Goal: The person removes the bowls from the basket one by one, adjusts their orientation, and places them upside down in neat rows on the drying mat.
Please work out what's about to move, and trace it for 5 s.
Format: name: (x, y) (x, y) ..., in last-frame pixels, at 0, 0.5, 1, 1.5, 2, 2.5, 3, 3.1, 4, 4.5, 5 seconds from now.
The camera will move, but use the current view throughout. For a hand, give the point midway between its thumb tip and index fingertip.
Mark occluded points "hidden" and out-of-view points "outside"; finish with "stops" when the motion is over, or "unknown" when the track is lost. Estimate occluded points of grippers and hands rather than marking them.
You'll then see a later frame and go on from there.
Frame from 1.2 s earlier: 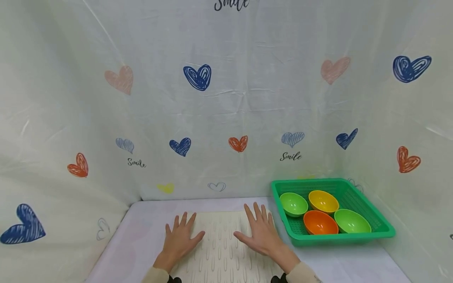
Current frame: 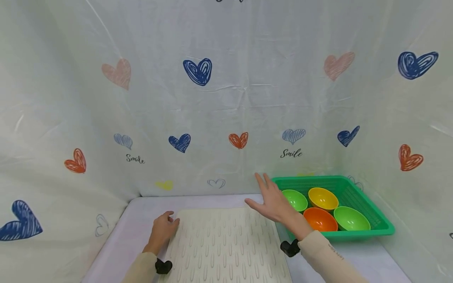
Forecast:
small green plastic bowl: (295, 200) (295, 200) (295, 200) (295, 200) (295, 200) (291, 200) (290, 199) (290, 199) (290, 190) (284, 192) (270, 202)
left hand: (171, 218) (171, 227) (171, 227) (171, 228) (172, 228) (171, 229) (172, 228) (172, 228) stops
right hand: (250, 188) (268, 175) (287, 174) (293, 181) (293, 192) (291, 198) (293, 202) (293, 203) (292, 192) (285, 194) (268, 205)

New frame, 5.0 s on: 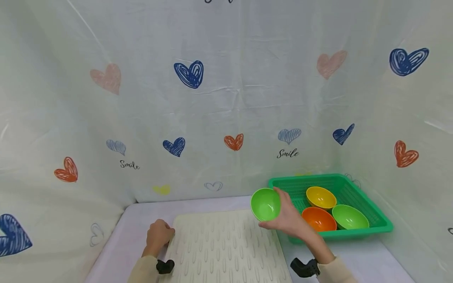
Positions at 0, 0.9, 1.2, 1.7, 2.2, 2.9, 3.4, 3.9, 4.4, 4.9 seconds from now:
small green plastic bowl: (266, 204) (240, 222) (239, 223) (238, 226) (237, 227) (234, 225) (231, 226) (231, 230) stops
left hand: (166, 236) (165, 237) (166, 238) (166, 236) (166, 236) (182, 215) (207, 220) (223, 233) (222, 231) (220, 230)
right hand: (265, 207) (238, 224) (237, 225) (236, 229) (234, 229) (232, 227) (229, 227) (229, 231) stops

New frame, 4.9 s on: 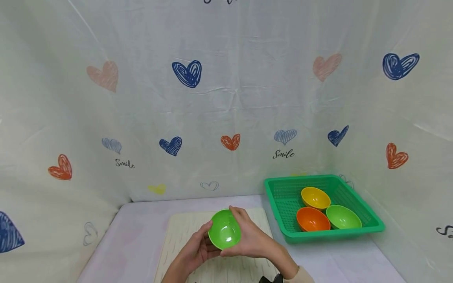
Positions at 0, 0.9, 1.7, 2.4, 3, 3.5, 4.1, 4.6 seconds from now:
small green plastic bowl: (224, 230) (224, 230) (224, 230) (214, 233) (198, 240) (189, 238) (185, 232) (183, 232)
left hand: (216, 229) (213, 224) (221, 242) (206, 237) (188, 244) (178, 242) (175, 237) (174, 235)
right hand: (223, 230) (223, 222) (230, 224) (216, 233) (201, 239) (189, 239) (186, 233) (184, 233)

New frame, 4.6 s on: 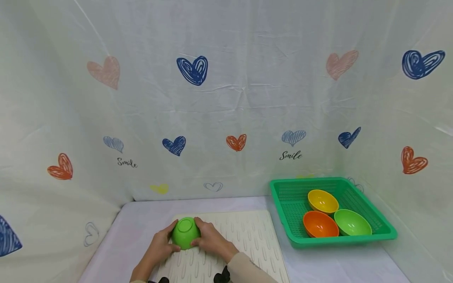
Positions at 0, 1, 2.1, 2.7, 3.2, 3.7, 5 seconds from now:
left hand: (176, 237) (164, 229) (163, 248) stops
right hand: (186, 236) (187, 235) (188, 232) (219, 192) (263, 166) (297, 168) (322, 194)

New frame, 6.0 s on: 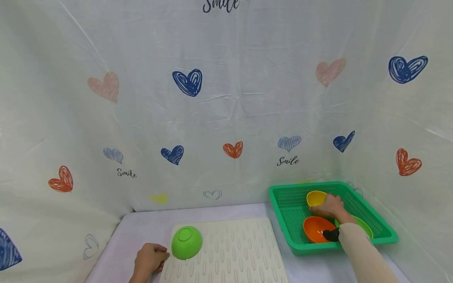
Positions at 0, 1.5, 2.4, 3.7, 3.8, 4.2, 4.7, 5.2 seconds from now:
yellow plastic bowl: (319, 201) (295, 198) (271, 212) (235, 238) (233, 239) (231, 242) (230, 246) (230, 248)
left hand: (163, 259) (162, 259) (162, 259) (162, 234) (166, 229) (193, 223) (219, 246) (221, 251)
right hand: (319, 208) (297, 199) (271, 212) (231, 238) (230, 240) (227, 243) (226, 246) (226, 248)

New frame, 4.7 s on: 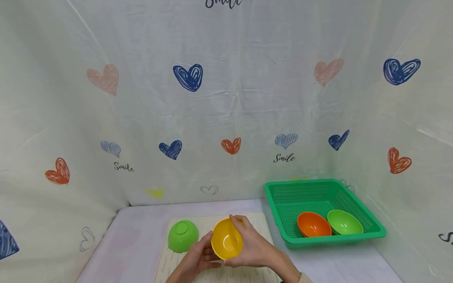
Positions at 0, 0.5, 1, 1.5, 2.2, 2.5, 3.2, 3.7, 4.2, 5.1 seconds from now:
yellow plastic bowl: (227, 240) (227, 242) (227, 240) (223, 227) (226, 233) (225, 237) (226, 236) (224, 235) (220, 233) (220, 232)
left hand: (216, 240) (218, 244) (217, 240) (211, 227) (221, 242) (222, 247) (220, 243) (213, 239) (209, 237) (208, 234)
right hand: (223, 240) (223, 242) (222, 238) (236, 216) (233, 224) (228, 233) (230, 234) (228, 235) (224, 233) (223, 231)

